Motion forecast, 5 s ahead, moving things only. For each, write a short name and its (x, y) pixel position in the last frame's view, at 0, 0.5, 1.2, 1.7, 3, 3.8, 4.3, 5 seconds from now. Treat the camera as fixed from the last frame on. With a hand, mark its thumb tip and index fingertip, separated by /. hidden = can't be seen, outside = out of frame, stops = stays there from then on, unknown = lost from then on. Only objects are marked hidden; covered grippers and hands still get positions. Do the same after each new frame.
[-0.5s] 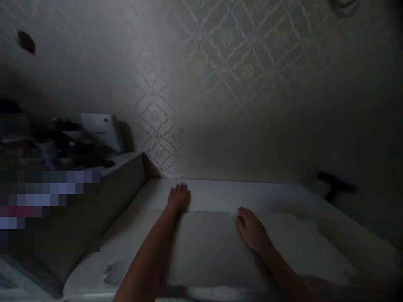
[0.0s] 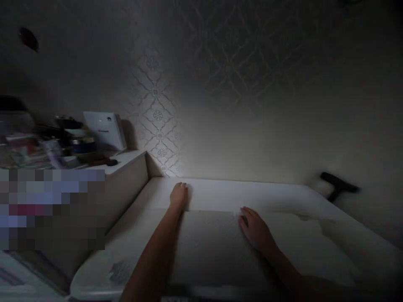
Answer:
left hand: (185, 189)/(186, 187) (187, 188)/(189, 187) (220, 221)/(214, 209) (216, 217)/(213, 208) (214, 217)/(212, 209) (214, 217)/(212, 209) (193, 198)/(193, 193) (193, 193)/(192, 193)

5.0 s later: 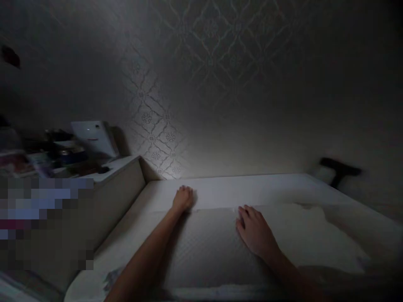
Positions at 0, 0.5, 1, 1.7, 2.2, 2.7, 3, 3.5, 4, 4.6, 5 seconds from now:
left hand: (191, 193)/(191, 193) (225, 202)/(229, 199) (214, 197)/(216, 190) (212, 202)/(210, 195) stops
right hand: (239, 220)/(238, 210) (237, 217)/(237, 209) (236, 216)/(235, 206) (232, 236)/(225, 221) (247, 245)/(240, 228) unknown

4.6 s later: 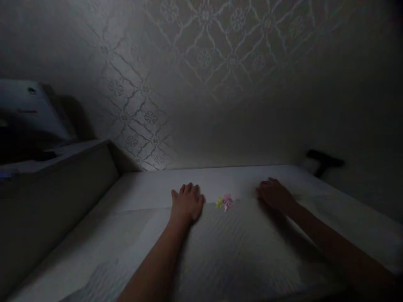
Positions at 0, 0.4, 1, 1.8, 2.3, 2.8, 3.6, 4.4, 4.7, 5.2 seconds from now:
right hand: (260, 190)/(259, 195) (237, 205)/(229, 203) (220, 230)/(216, 220) (262, 192)/(261, 193) (240, 202)/(233, 197) (222, 229)/(216, 221) (260, 191)/(257, 188) (257, 229)/(243, 221) (271, 196)/(266, 190) (264, 188)/(256, 182)

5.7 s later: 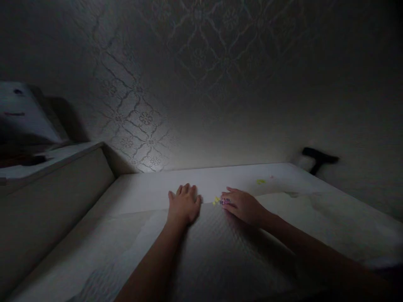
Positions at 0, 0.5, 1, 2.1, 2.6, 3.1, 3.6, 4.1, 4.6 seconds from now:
bunch of pink paper clips: (225, 201) (226, 198) (231, 200) (242, 192) (281, 183) stops
right hand: (224, 206)/(219, 202) (227, 204)/(221, 197) (231, 203)/(228, 199) (243, 191)/(244, 195) (279, 182)/(283, 187) unknown

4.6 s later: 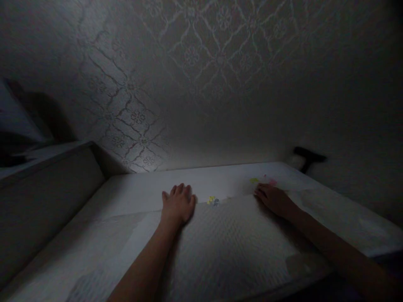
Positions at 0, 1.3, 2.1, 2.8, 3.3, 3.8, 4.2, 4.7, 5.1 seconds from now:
yellow paper clips: (211, 200) (211, 200) (211, 200) (211, 200) (211, 200) (211, 200) (208, 203) (232, 196) (248, 191)
dark gray paper clips: (216, 201) (258, 189) stops
right hand: (257, 191)/(254, 193) (258, 197)/(255, 194) (252, 192)/(244, 188) (231, 220)/(223, 210) (267, 193)/(265, 197) (247, 196)/(241, 190) (208, 216)/(204, 203) (267, 212)/(261, 206) (266, 194)/(265, 192)

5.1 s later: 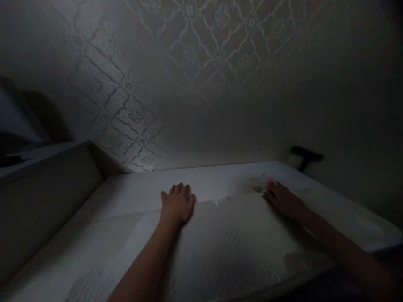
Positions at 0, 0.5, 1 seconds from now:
yellow paper clips: (246, 191) (264, 185) (264, 185)
right hand: (264, 193)/(263, 191) (234, 218)/(228, 210) (224, 214)/(219, 202)

